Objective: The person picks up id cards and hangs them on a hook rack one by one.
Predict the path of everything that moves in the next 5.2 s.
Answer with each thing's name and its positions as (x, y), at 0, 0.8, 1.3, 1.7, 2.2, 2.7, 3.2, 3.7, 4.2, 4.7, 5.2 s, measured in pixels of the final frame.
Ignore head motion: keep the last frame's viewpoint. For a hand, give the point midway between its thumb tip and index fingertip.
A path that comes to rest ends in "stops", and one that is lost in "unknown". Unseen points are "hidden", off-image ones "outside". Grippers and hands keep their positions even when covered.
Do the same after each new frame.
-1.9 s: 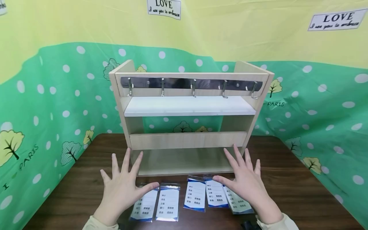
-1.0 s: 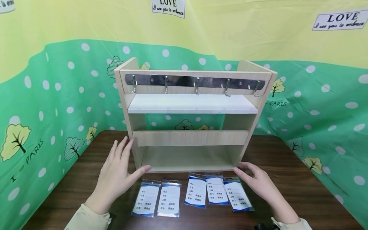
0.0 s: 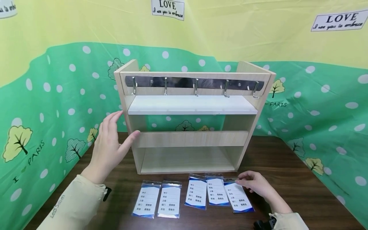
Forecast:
blue and white ID card: (238, 196) (238, 197) (238, 198) (238, 194) (234, 183) (235, 172) (237, 159) (243, 146) (247, 136) (250, 125) (256, 119)
left hand: (134, 122) (123, 87) (126, 65) (131, 67) (129, 70) stops
right hand: (244, 180) (239, 185) (243, 184) (241, 179) (241, 170) (246, 159) (251, 145) (255, 130) (258, 117) (262, 106) (268, 98)

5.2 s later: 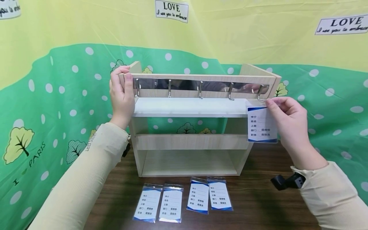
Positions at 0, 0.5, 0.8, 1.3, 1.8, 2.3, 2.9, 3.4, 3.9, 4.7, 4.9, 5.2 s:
blue and white ID card: (262, 122) (261, 121) (261, 121) (262, 121) (263, 121) (263, 121) (262, 119) (257, 119) (252, 118) stops
right hand: (274, 101) (274, 99) (273, 99) (272, 98) (274, 98) (273, 98) (271, 97) (267, 95) (267, 98) (267, 114) (264, 119) (261, 127)

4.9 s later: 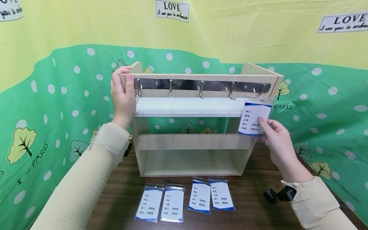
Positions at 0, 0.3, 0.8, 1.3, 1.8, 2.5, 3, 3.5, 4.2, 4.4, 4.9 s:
blue and white ID card: (221, 194) (221, 194) (221, 194) (221, 194) (221, 194) (221, 194) (221, 194) (221, 194) (221, 198) (222, 197) (225, 185)
right hand: (266, 119) (262, 126) (254, 137) (248, 146) (242, 155) (234, 165) (230, 173) (229, 181) (229, 189) (231, 188) (237, 175)

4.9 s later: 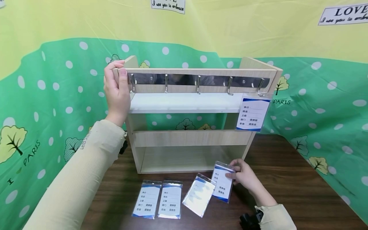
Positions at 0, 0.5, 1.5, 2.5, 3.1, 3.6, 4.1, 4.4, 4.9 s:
blue and white ID card: (222, 182) (223, 175) (227, 164) (229, 138) (228, 122) (226, 113) (230, 116) (229, 116) (225, 112)
right hand: (235, 171) (235, 163) (239, 149) (245, 121) (243, 104) (242, 93) (241, 92) (240, 91) (238, 90)

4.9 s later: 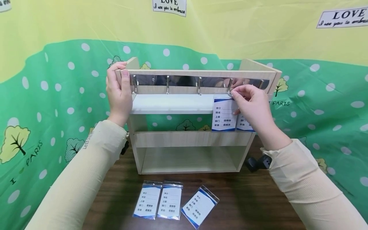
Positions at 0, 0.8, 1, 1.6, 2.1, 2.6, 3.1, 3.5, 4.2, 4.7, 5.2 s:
right hand: (238, 92) (248, 105) (246, 113) (236, 134) (232, 148) (225, 160) (218, 169) (213, 179) (210, 191) (211, 197) (214, 196)

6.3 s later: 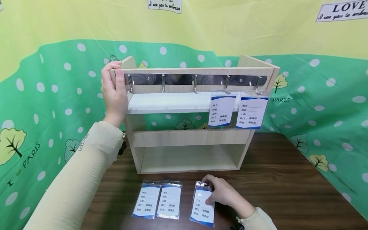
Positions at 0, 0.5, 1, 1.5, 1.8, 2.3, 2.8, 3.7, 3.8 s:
blue and white ID card: (203, 204) (202, 199) (199, 192) (200, 192) (199, 191) (202, 180) (201, 163) (200, 145) (201, 143)
right hand: (210, 195) (206, 185) (205, 176) (207, 176) (208, 174) (211, 165) (212, 151) (213, 130) (213, 128)

